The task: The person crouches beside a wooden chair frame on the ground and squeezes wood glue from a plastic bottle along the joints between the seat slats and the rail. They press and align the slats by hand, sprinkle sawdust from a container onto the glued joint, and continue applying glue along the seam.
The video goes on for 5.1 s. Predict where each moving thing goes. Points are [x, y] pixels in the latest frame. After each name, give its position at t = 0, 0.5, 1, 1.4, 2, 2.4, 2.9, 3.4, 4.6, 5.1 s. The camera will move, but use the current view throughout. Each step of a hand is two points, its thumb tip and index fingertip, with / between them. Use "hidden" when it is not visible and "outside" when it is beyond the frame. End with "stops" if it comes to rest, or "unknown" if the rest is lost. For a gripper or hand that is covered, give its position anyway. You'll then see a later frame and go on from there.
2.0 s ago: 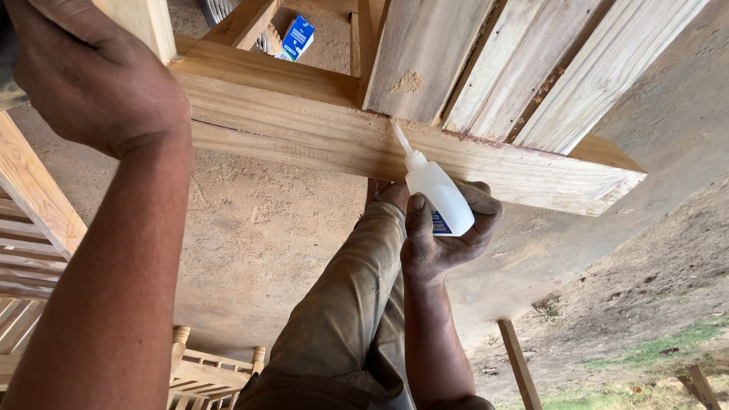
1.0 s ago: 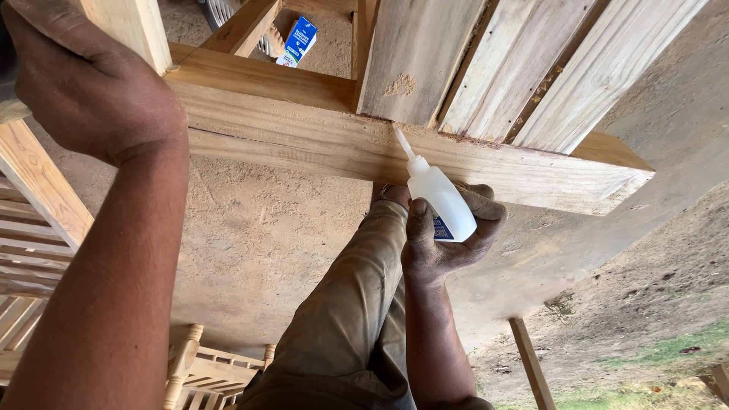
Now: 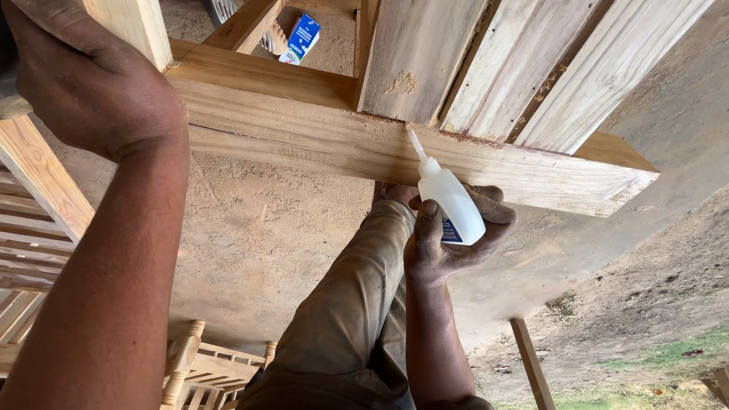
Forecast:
translucent plastic glue bottle with blue label: [451, 205] [451, 206] [456, 208] [459, 210] [480, 206] [492, 194] [498, 194] [501, 197] [492, 190] [497, 192]
left hand: [66, 37]/outside [59, 38]/outside [64, 34]/outside [68, 39]/outside [79, 34]/outside [93, 25]/outside [105, 22]/[112, 7] [107, 17]/[118, 12] [117, 20]/[118, 3] [116, 22]/[118, 4]
right hand: [431, 201]/[469, 199] [432, 202]/[469, 202] [437, 204]/[474, 201] [441, 206]/[475, 199] [466, 214]/[503, 198] [476, 199]/[511, 187] [484, 198]/[521, 189] [489, 203]/[523, 191] [479, 195]/[516, 182] [485, 198]/[520, 184]

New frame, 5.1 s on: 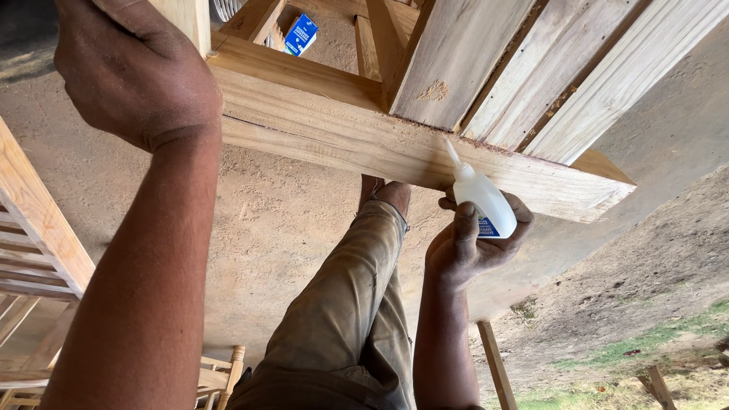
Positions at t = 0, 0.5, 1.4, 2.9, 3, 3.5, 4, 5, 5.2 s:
translucent plastic glue bottle with blue label: [483, 202] [488, 199] [477, 182] [484, 189] [485, 189] [490, 192] [493, 195] [498, 201] [498, 201]
left hand: [114, 7]/outside [125, 7]/[130, 4] outside [131, 4]/[136, 4] [133, 4]/[135, 2] [133, 4]/[134, 6] [128, 10]/[133, 11] [128, 18]/[134, 22] [128, 18]/[132, 21]
right hand: [472, 207]/[504, 195] [478, 203]/[506, 192] [459, 188]/[496, 171] [467, 194]/[502, 179] [468, 194]/[502, 179] [475, 195]/[509, 181] [478, 197]/[513, 185] [484, 203]/[520, 192] [486, 204]/[519, 193]

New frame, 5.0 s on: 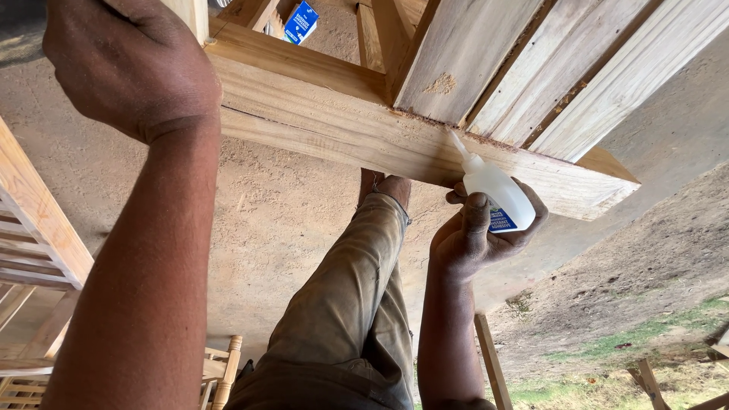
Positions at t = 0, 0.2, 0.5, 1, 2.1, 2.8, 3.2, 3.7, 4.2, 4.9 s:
translucent plastic glue bottle with blue label: [497, 195] [497, 195] [495, 194] [499, 195] [503, 202] [505, 202] [508, 205] [508, 203] [521, 200] [682, 86]
left hand: [120, 3]/[126, 7] [119, 3]/[125, 6] [125, 2]/outside outside outside/[98, 1] outside/[98, 1] outside [121, 0]/outside [122, 0]/outside outside
right hand: [483, 198]/[519, 186] [485, 198]/[518, 188] [481, 196]/[516, 184] [486, 195]/[521, 184] [486, 197]/[514, 192] [491, 199]/[518, 194] [494, 201]/[524, 194] [496, 201]/[525, 191] [514, 209]/[545, 185] [636, 104]/outside

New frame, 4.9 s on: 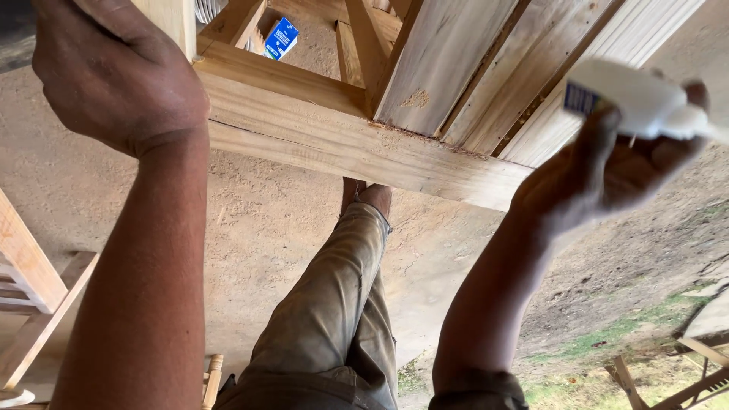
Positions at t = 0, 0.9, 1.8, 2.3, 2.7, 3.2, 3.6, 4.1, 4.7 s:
translucent plastic glue bottle with blue label: [630, 99] [601, 79] [601, 79] [601, 79] [601, 79] [601, 79] [513, 169] [460, 207] [466, 200]
left hand: [96, 14]/outside [160, 11]/outside [156, 13]/outside outside [97, 9]/[121, 10] [64, 16]/[96, 26] [62, 21]/[96, 36] outside/[78, 3] outside
right hand: [594, 115]/[688, 109] [457, 200]/[466, 152] [430, 203]/[463, 163] [414, 202]/[463, 150] [415, 237]/[421, 240] [481, 145]/[557, 119] [473, 169]/[509, 149] [449, 216]/[469, 199] [460, 203]/[476, 194]

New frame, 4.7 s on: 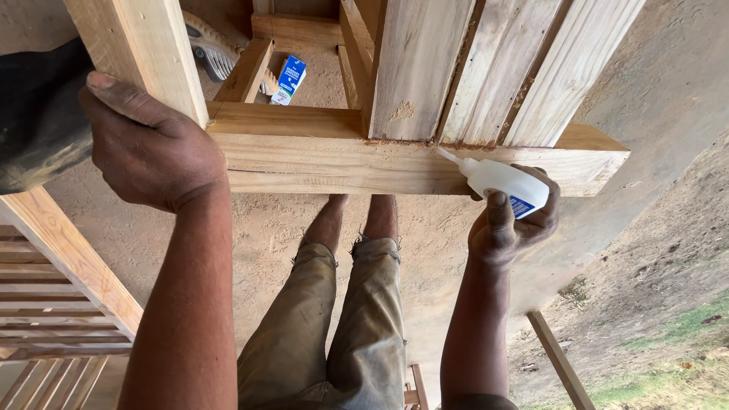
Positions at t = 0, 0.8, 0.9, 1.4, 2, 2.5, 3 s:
translucent plastic glue bottle with blue label: [506, 187] [604, 98] [623, 43] outside stops
left hand: [99, 78]/[129, 85] [116, 97]/[135, 92] [119, 99]/[138, 94] [147, 108]/[160, 103] [164, 92]/[176, 92] [154, 55]/[160, 53] [151, 32]/[162, 46]
right hand: [504, 190]/[519, 177] [584, 119]/[671, 89] [592, 74]/[685, 36] [579, 80]/[660, 39] [540, 123]/[589, 81] [538, 97]/[585, 56] [540, 88]/[576, 61]

